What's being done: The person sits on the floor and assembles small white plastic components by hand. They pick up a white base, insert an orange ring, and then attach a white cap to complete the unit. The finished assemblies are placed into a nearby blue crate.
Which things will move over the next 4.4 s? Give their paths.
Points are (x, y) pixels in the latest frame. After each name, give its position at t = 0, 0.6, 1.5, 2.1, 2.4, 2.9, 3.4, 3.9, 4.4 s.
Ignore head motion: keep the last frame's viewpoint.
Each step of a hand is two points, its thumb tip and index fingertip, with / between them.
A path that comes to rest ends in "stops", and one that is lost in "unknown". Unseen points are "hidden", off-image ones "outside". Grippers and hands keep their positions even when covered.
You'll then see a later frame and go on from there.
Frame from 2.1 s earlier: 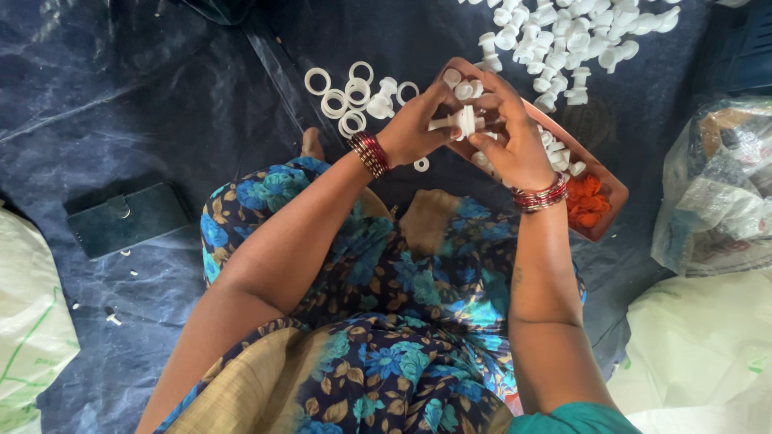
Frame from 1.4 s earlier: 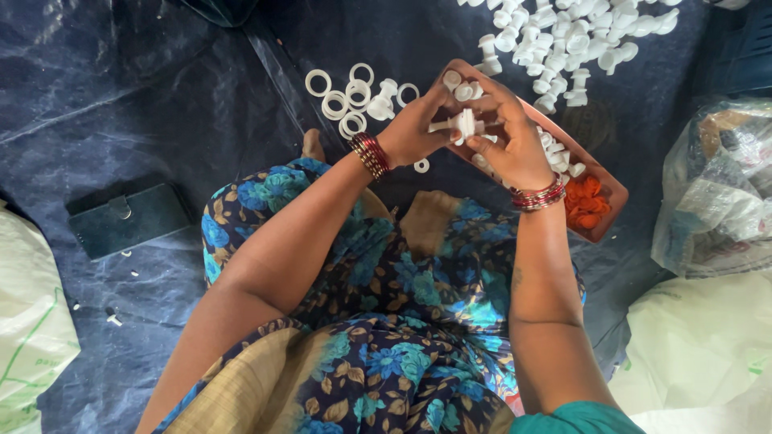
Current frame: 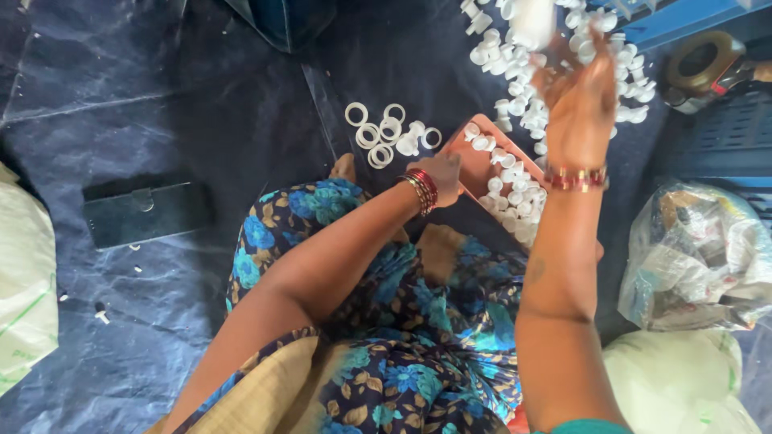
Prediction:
white plastic base with spout: hidden (497, 62) (457, 172) (474, 185) (471, 186) (470, 192) (469, 193) (470, 174) (470, 180)
orange ring seal: hidden hidden hidden (573, 224) (498, 194) (472, 194) (476, 194) (471, 173) (473, 179)
left hand: (457, 193)/(452, 168) (468, 179)/(460, 164) (462, 184)/(461, 156) (476, 202)/(479, 173) (472, 202)/(481, 170) (472, 207)/(482, 186) (477, 208)/(482, 183) (473, 192)/(477, 160) (472, 196)/(477, 165)
right hand: (590, 81)/(588, 50) (489, 71)/(498, 60) (579, 252)/(581, 245) (563, 225)/(571, 223) (507, 203)/(513, 192) (482, 199)/(482, 193) (486, 195)/(491, 189) (515, 192)/(522, 186) (484, 191)/(494, 185)

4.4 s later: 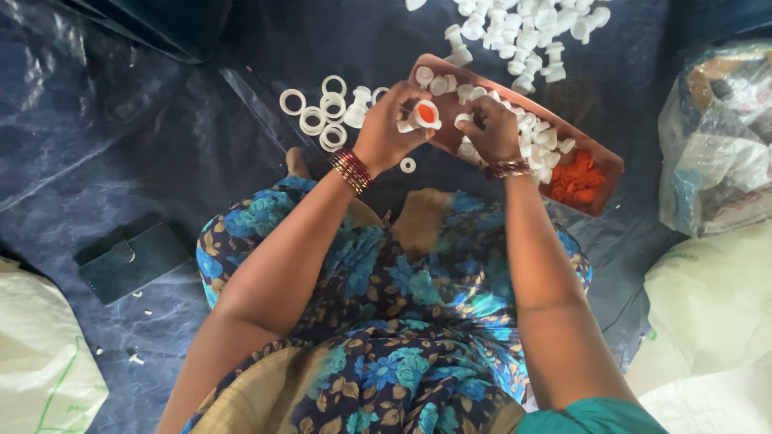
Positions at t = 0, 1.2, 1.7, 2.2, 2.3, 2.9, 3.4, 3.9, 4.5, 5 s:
white plastic base with spout: (423, 116) (425, 120) (424, 117) (338, 29) (326, 24) (333, 26) (397, 49) (440, 121) stops
small white cap: (464, 121) (436, 121) (441, 114) (346, 17) (331, 7) (338, 11) (406, 38) (459, 119) (460, 123) (458, 125)
white threaded ring: (381, 96) (381, 96) (381, 96) (381, 96) (381, 96) (381, 96) (440, 82) (450, 119) (449, 121) (446, 124)
left hand: (430, 133)/(425, 97) (433, 139)/(437, 103) (440, 136)/(441, 100) (349, 33)/(341, 16) (335, 25)/(330, 10) (340, 24)/(334, 8) (400, 57)/(399, 34) (441, 127)/(439, 109) (441, 132)/(441, 111) (440, 135)/(439, 113)
right hand: (461, 122)/(470, 112) (452, 135)/(453, 127) (452, 125)/(465, 107) (400, 98)/(392, 89) (381, 101)/(373, 85) (383, 57)/(402, 41) (432, 96)/(437, 65) (456, 141)/(453, 105) (451, 142)/(458, 96) (451, 137)/(465, 82)

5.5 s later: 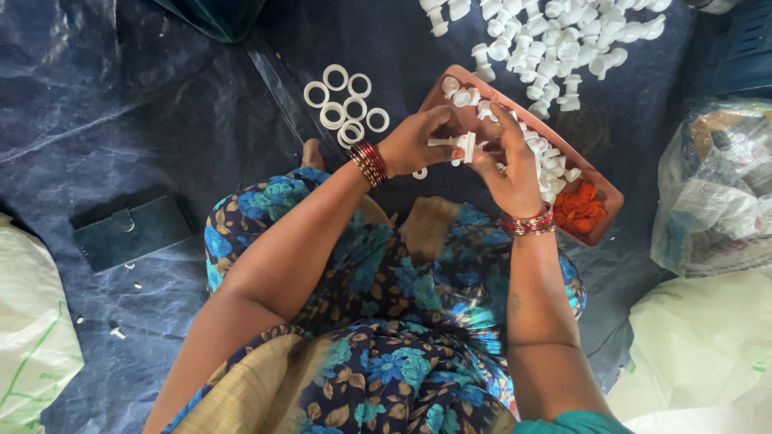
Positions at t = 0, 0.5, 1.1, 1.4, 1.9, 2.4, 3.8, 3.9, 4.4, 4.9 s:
white plastic base with spout: (460, 146) (461, 135) (479, 167) (451, 201) (459, 274) (468, 303) (473, 200) (467, 185) (459, 193) (404, 190)
white threaded ring: (469, 147) (470, 137) (473, 191) (475, 228) (480, 310) (495, 343) (503, 223) (497, 210) (492, 209) hidden
left hand: (461, 153)/(458, 134) (453, 138)/(454, 123) (469, 175)/(461, 162) (451, 221)/(455, 191) (463, 295)/(452, 267) (455, 305)/(456, 288) (454, 60)/(427, 44) (450, 62)/(428, 41) (473, 177)/(485, 162) (399, 204)/(412, 148)
right hand: (472, 154)/(494, 102) (471, 131)/(475, 104) (494, 163)/(489, 162) (467, 176)/(465, 167) (461, 284)/(464, 253) (460, 330)/(483, 294) (513, 214)/(483, 187) (489, 215)/(487, 178) (481, 216)/(496, 183) (410, 192)/(405, 177)

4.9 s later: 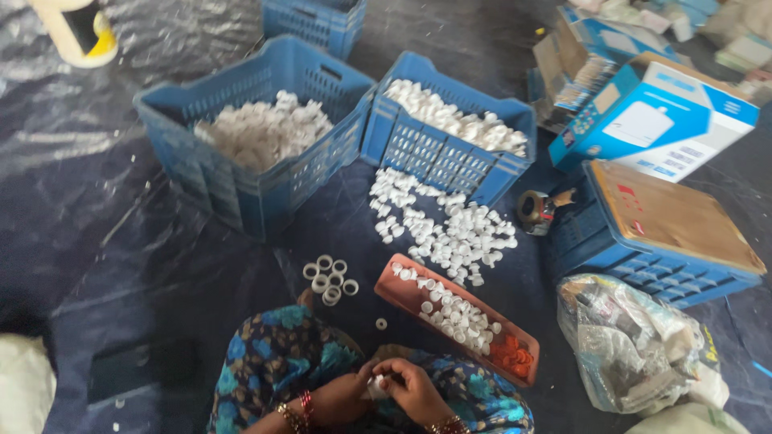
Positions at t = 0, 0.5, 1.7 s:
white plastic base with spout: (375, 387) (253, 150) hidden
blue crate of white assemblies: (257, 136) (257, 136) (243, 196)
left hand: (373, 406)/(379, 357) (315, 221)/(261, 187) (248, 267)/(238, 243)
right hand: (379, 380)/(375, 372) (400, 372)/(396, 370) (419, 364)/(419, 355)

